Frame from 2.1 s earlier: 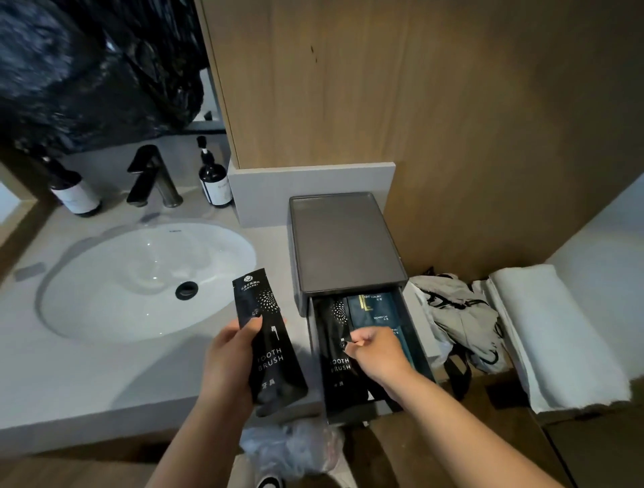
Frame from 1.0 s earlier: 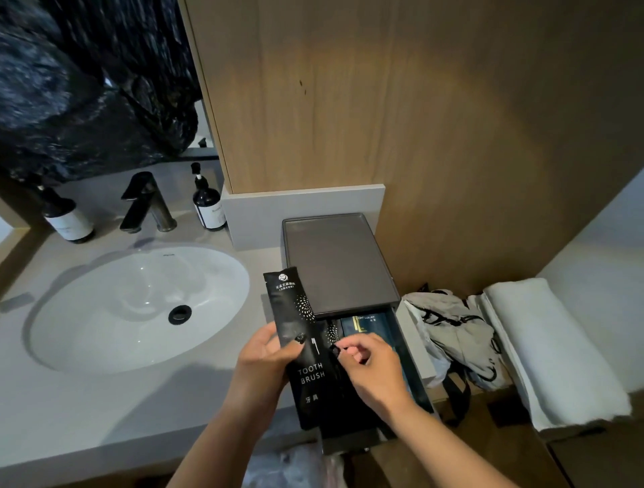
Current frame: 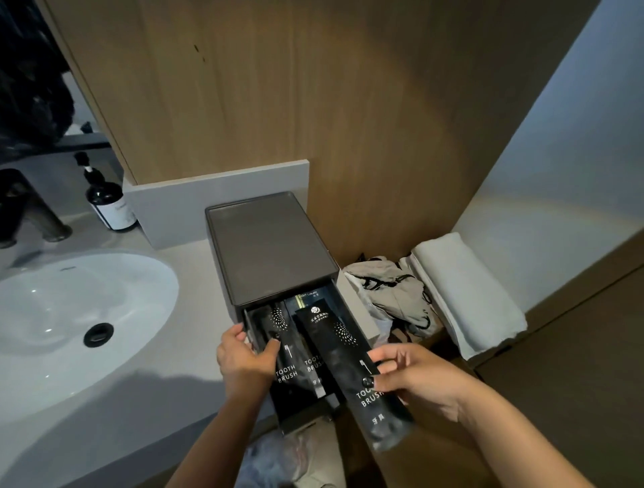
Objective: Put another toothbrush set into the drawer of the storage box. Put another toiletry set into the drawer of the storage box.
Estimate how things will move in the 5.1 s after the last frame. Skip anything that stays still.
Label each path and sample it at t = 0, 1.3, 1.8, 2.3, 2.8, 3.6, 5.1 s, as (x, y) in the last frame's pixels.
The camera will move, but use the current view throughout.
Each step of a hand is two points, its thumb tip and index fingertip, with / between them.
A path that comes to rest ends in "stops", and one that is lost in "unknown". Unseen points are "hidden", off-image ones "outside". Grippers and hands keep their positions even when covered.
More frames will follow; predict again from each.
black toothbrush packet: (352, 373) (303, 347) (301, 347) (295, 363) (295, 363) hidden hidden
black toothbrush packet: (283, 357) (275, 351) (275, 351) (270, 359) (270, 359) hidden hidden
left hand: (282, 337)/(244, 329) (271, 363)/(268, 337) (273, 358)/(274, 338) (241, 365)/(202, 344) (70, 450)/(1, 430) outside outside
right hand: (367, 389)/(356, 371) (308, 348)/(315, 326) (306, 342)/(315, 320) (283, 334)/(274, 323) (139, 401)/(128, 368) outside outside

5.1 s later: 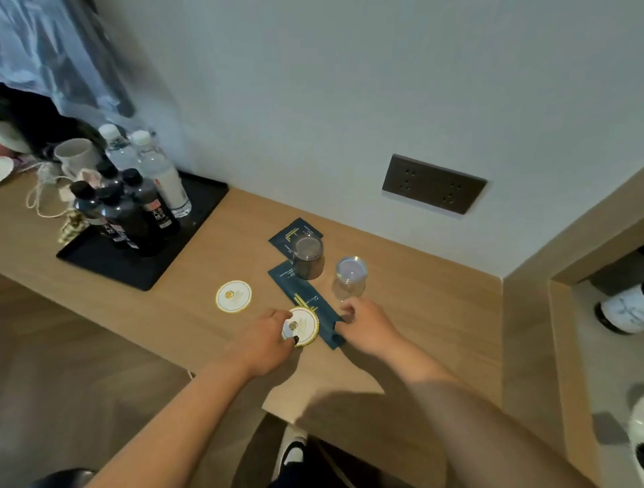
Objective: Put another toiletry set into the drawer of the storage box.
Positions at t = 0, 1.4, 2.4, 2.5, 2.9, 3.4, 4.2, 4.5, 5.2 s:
long teal toiletry packet: (307, 302) (304, 298) (310, 319) (322, 319) (382, 304) outside hidden hidden hidden
square teal shower cap packet: (294, 235) (296, 238) (255, 259) (259, 261) (293, 248) outside hidden hidden hidden
left hand: (294, 336)/(291, 312) (292, 247)/(277, 231) (256, 273)/(253, 265) (263, 275)/(258, 264) (299, 262)/(279, 220) outside unknown
right hand: (339, 325)/(339, 315) (323, 325)/(336, 298) (331, 344)/(328, 337) (347, 348)/(341, 340) (416, 369)/(414, 353) unknown

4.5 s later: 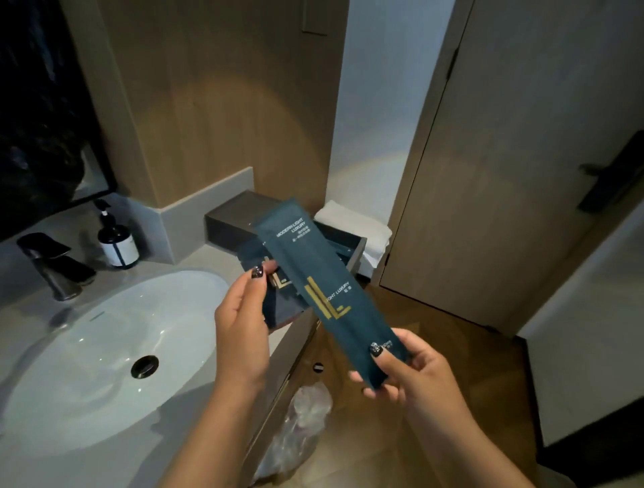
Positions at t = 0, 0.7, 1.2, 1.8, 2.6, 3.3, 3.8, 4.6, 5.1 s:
long teal toiletry packet: (330, 295) (345, 225) (381, 222) (341, 223) (346, 217) (342, 212) (348, 214) stops
square teal shower cap packet: (277, 282) (289, 210) (319, 205) (311, 217) (321, 212) (309, 227) (321, 234) (317, 228) (315, 227)
left hand: (261, 273)/(285, 260) (281, 210)/(293, 204) (313, 211)/(302, 206) (310, 225)/(284, 217) (323, 223)/(297, 216) (312, 237)/(286, 233) (320, 242)/(291, 236) (320, 242)/(307, 241) (313, 237)/(302, 239)
right hand: (373, 353)/(367, 336) (375, 257)/(370, 251) (398, 236)/(392, 234) (357, 237)/(347, 234) (348, 230)/(334, 212) (360, 241)/(339, 243) (349, 222)/(338, 223) (354, 232)/(348, 228) (352, 236)/(343, 234)

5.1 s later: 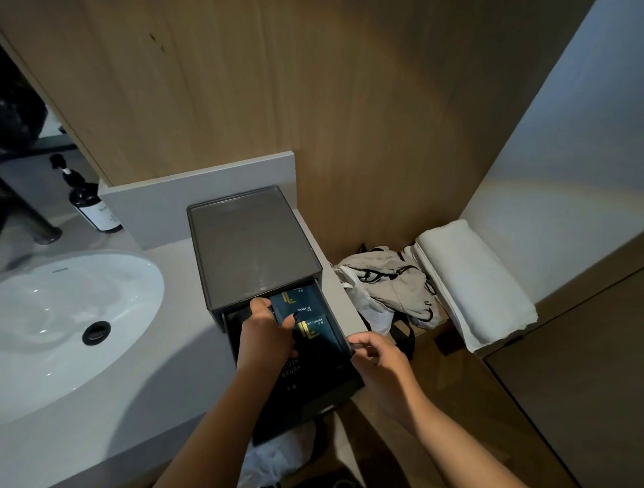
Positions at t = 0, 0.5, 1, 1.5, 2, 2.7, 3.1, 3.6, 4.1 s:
gray storage box drawer: (297, 357) (293, 354) (297, 358) (291, 344) (282, 325) (268, 306) (263, 308) stops
left hand: (290, 316)/(274, 307) (251, 356)/(249, 337) (298, 436)/(286, 406) (283, 401)/(285, 387) (261, 366)/(229, 315) (247, 308)/(239, 274) (246, 303)/(243, 277) (247, 303)/(241, 272) (212, 314)/(218, 320)
right hand: (355, 356)/(343, 340) (346, 369)/(339, 354) (355, 390)/(340, 369) (343, 359)/(334, 346) (315, 326)/(332, 266) (285, 300)/(274, 264) (289, 300)/(280, 268) (283, 289)/(271, 257) (276, 299)/(262, 266)

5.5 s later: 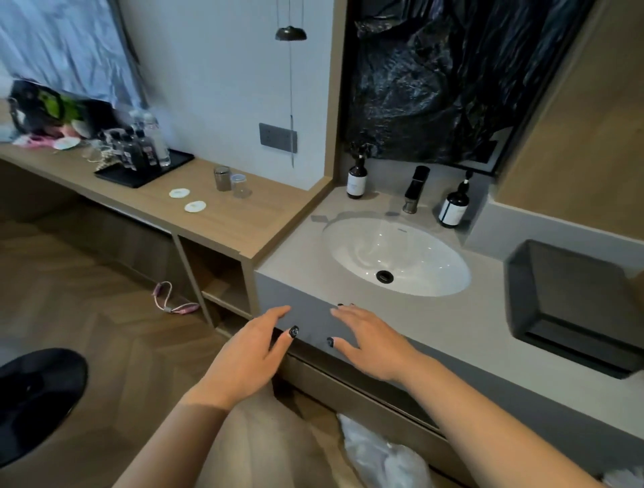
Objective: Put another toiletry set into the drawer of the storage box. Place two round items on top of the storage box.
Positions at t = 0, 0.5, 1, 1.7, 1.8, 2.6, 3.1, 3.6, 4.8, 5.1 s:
round white and gold coaster: (195, 206) (195, 206) (195, 206) (195, 206) (195, 206) (192, 205) (189, 205) (200, 191) (210, 137) (224, 145)
round white and gold coaster: (179, 192) (179, 192) (179, 192) (179, 192) (179, 192) (179, 192) (179, 192) (180, 191) (192, 130) (205, 135)
left hand: (294, 331)/(291, 299) (191, 290)/(191, 265) (193, 229)/(196, 219) (170, 200)/(174, 197) (169, 201)/(174, 197) (188, 208)/(184, 201) (184, 207)/(180, 201) (185, 193)/(171, 188) (193, 130)/(191, 115) (205, 135)/(213, 129)
right hand: (329, 335)/(328, 302) (228, 281)/(233, 255) (221, 216)/(227, 202) (198, 185)/(204, 180) (197, 185)/(204, 182) (204, 200)/(208, 201) (193, 202)/(188, 200) (200, 192)/(198, 191) (207, 135)/(209, 136) (219, 144)/(221, 142)

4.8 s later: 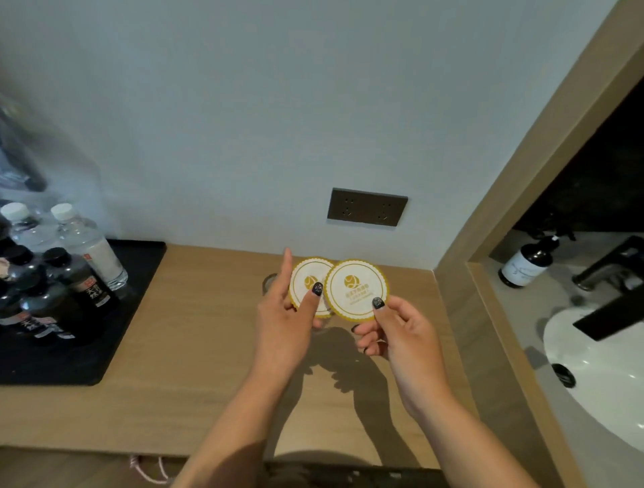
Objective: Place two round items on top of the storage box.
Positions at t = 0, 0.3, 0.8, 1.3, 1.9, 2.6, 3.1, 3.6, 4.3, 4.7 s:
round white and gold coaster: (357, 291) (422, 315) (634, 455) outside hidden outside outside outside outside outside
round white and gold coaster: (314, 288) (372, 305) (605, 419) outside outside outside outside outside outside outside
left hand: (316, 288)/(286, 245) (375, 306)/(386, 285) (630, 445)/outside outside outside outside outside outside outside outside
right hand: (375, 303)/(365, 295) (445, 334)/(434, 323) outside outside unknown

